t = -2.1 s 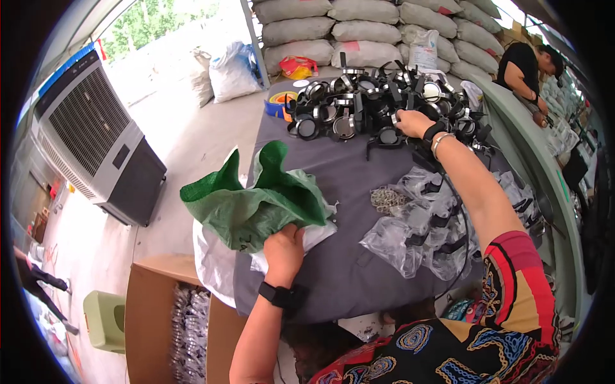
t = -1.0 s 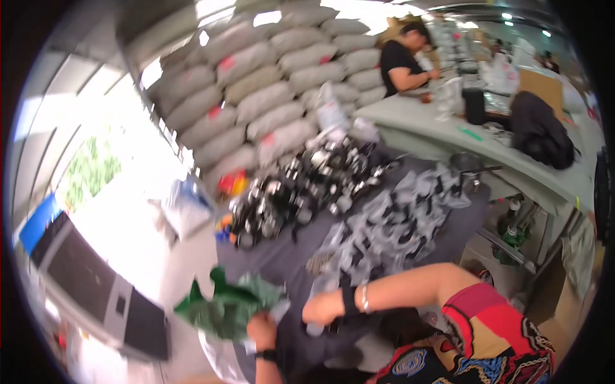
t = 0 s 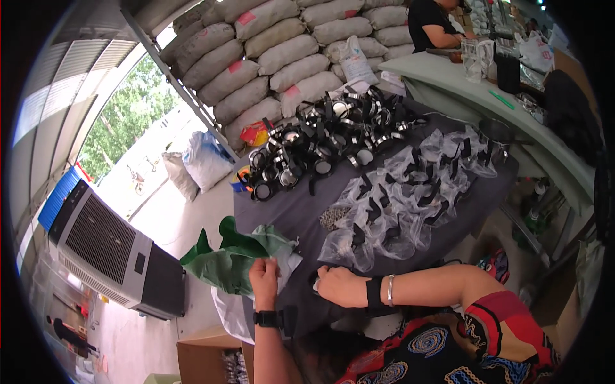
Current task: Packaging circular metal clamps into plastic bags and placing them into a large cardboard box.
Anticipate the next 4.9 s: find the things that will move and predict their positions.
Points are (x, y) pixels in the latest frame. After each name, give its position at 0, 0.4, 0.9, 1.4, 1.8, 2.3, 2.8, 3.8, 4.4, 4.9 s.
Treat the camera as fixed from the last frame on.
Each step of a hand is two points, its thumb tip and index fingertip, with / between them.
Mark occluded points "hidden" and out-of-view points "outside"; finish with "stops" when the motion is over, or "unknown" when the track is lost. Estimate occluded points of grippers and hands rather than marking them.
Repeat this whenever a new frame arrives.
round metal clamp with black handle: (318, 284) (355, 254) (358, 262) (352, 263) (336, 270) hidden hidden hidden hidden hidden
small clear plastic bag: (280, 264) (313, 247) (350, 265) (351, 274) (333, 268) hidden hidden hidden hidden hidden
left hand: (275, 261)/(275, 265) (308, 259)/(304, 261) (331, 253)/(338, 259) (342, 304)/(339, 297) (264, 291)/(255, 294) (252, 255)/(234, 251) (254, 221)/(237, 211) (236, 242)/(225, 223) (254, 224)/(245, 205) (266, 218)/(261, 199)
right hand: (334, 290)/(329, 281) (364, 276)/(350, 261) (370, 283)/(370, 277) (361, 283)/(358, 272) (350, 281)/(348, 275) (326, 292)/(325, 285) (319, 295)/(322, 290) (320, 301)/(316, 296) stops

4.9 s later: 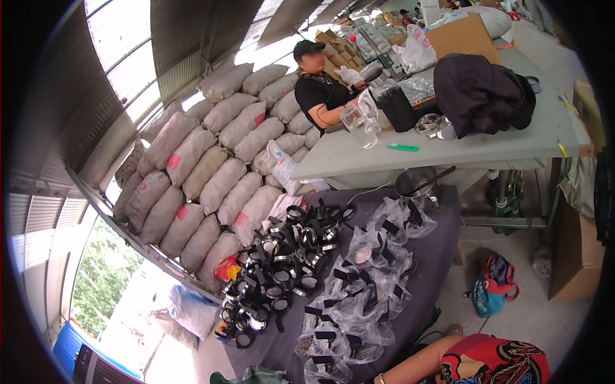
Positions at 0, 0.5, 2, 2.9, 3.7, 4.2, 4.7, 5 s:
green woven sack: (250, 376) (250, 376) outside (215, 361) (219, 374) (223, 375) (232, 356) (233, 355)
left hand: (252, 365)/(241, 352) (253, 350)/(244, 336) outside outside outside stops
right hand: outside outside (266, 373)/(236, 356) (207, 353)/(203, 349) (205, 360)/(200, 358) (208, 366)/(204, 363) (233, 350)/(220, 338) outside

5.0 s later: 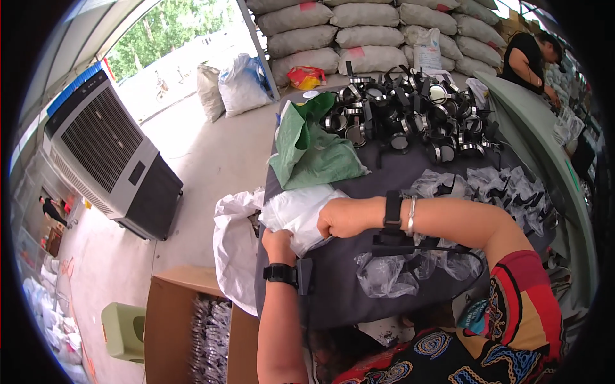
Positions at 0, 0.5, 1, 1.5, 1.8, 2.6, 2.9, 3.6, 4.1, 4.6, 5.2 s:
left hand: (289, 230)/(279, 221) (289, 231)/(279, 220) (289, 232)/(280, 220) (290, 232)/(281, 220) (290, 231)/(282, 221) (281, 237)/(272, 227) (300, 227)/(300, 225) (269, 207)/(256, 200) (268, 210)/(267, 203) (286, 215)/(287, 216) (288, 213)/(287, 211)
right hand: (335, 231)/(326, 237) (317, 207)/(304, 208) (294, 233)/(291, 207) (292, 209)/(291, 208) (280, 203)/(280, 200) (282, 231)/(284, 218) (290, 228)/(289, 213) (282, 226)/(286, 208) (302, 212)/(298, 206) (297, 207)/(298, 203) (327, 238)/(325, 236)

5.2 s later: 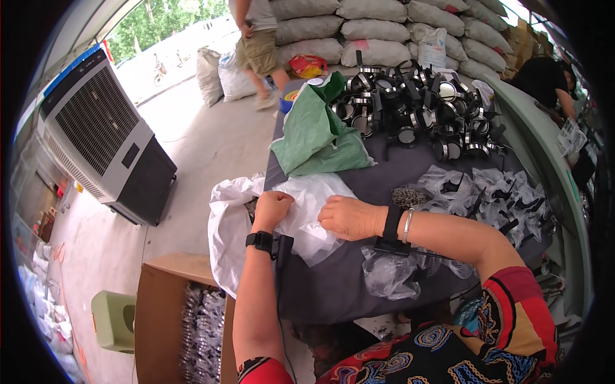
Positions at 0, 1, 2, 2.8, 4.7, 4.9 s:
green woven sack: (315, 132) (315, 132) (313, 125) (299, 107) (287, 160) (287, 160)
left hand: (291, 201)/(290, 200) (295, 196)/(294, 192) (322, 216)/(308, 200) (323, 218)/(307, 197) (353, 274)/(353, 267) (355, 280)/(353, 270)
right hand: (332, 229)/(331, 228) (318, 215)/(319, 210) (328, 150)/(342, 124) (304, 104)/(307, 91) (391, 295)/(392, 285) (397, 288)/(397, 280)

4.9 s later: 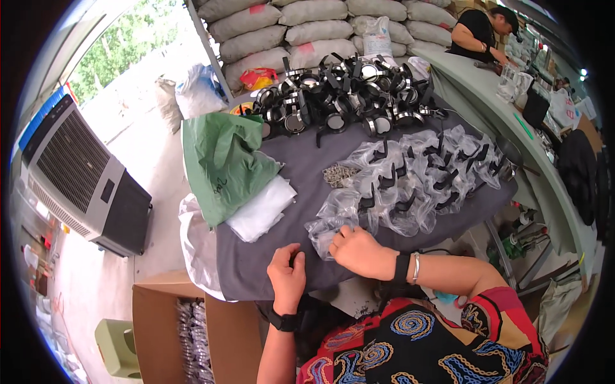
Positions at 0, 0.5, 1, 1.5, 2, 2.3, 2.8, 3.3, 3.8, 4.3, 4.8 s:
round metal clamp with black handle: (327, 241) (330, 265) (319, 259) (319, 263) (320, 257) (320, 260) (321, 254) (320, 251) (314, 243) (314, 236) (316, 235)
small clear plastic bag: (324, 238) (330, 267) (322, 262) (322, 265) (322, 259) (322, 262) (323, 256) (322, 254) (317, 247) (319, 239) (320, 240)
bagged metal clamp: (341, 205) (341, 205) (317, 237) (322, 252) (321, 249) (321, 252) (323, 245) (321, 243) (318, 235) (319, 231) (321, 230)
bagged metal clamp: (368, 181) (368, 181) (368, 181) (365, 181) (325, 239) (324, 244) (327, 237) (323, 235) (322, 228) (323, 224) (325, 223)
bagged metal clamp: hidden hidden (374, 206) (374, 206) (374, 206) (369, 205) (329, 228) (323, 228) (326, 222) (327, 218) (330, 218)
bagged metal clamp: hidden hidden hidden hidden (377, 178) (377, 178) (377, 178) (341, 152) (329, 215) stops
left hand: (301, 255)/(297, 246) (330, 253)/(324, 237) (331, 256)/(308, 229) (323, 255)/(311, 233) (326, 254)/(313, 230) (324, 254)/(312, 229) (329, 255)/(319, 228) (325, 254)/(315, 226) (323, 254)/(307, 219) (323, 248)/(305, 213) (330, 247)/(313, 211)
right hand: (344, 257)/(342, 250) (341, 268)/(341, 261) (328, 244)/(330, 240) (369, 198)/(370, 193) (333, 237)/(336, 229) (380, 218)/(379, 213) (331, 212)/(336, 210) (351, 170)/(348, 164) (336, 231)/(342, 227) (335, 235)/(324, 228) (337, 235)/(329, 231)

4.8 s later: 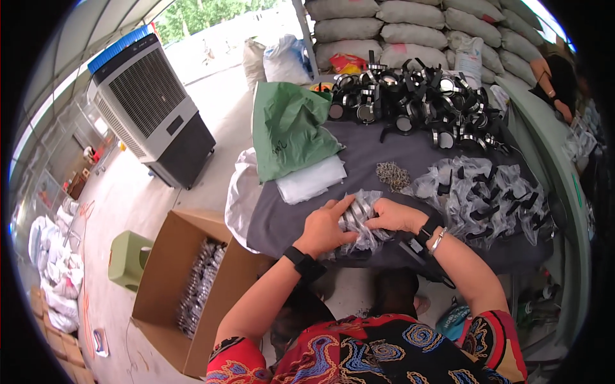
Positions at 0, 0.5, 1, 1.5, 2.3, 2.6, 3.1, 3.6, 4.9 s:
round metal clamp with black handle: (349, 221) (282, 224) (178, 255) (210, 275) (244, 267) (253, 266) (259, 269) hidden hidden
small clear plastic bag: (351, 227) (286, 229) (181, 257) (212, 276) (245, 268) (255, 267) (260, 269) hidden hidden
bagged metal clamp: (354, 217) (285, 219) (180, 251) (211, 271) (244, 264) (253, 263) (260, 266) hidden hidden
bagged metal clamp: (359, 212) (278, 215) (170, 245) (204, 265) (237, 260) (246, 260) (252, 262) hidden hidden
bagged metal clamp: (364, 208) (279, 211) (175, 242) (206, 262) (236, 257) (244, 257) (251, 259) hidden hidden
bagged metal clamp: (369, 204) (284, 205) (177, 238) (212, 260) (241, 255) (249, 255) (257, 256) (258, 258) (264, 259)
left hand: (355, 235)/(353, 197) (287, 239)/(271, 202) (185, 260)/(177, 243) (215, 278)/(208, 268) (248, 267)/(237, 258) (258, 267)/(248, 258) (262, 271)/(253, 260) (266, 271)/(252, 258) (254, 273)/(241, 265)
right hand: (367, 228)/(362, 222) (305, 227)/(302, 225) (185, 252)/(187, 253) (215, 271)/(218, 273) (251, 264)/(253, 258) (258, 259)/(260, 256) (261, 268)/(265, 264) (264, 265)/(269, 261) (271, 262)/(273, 258)

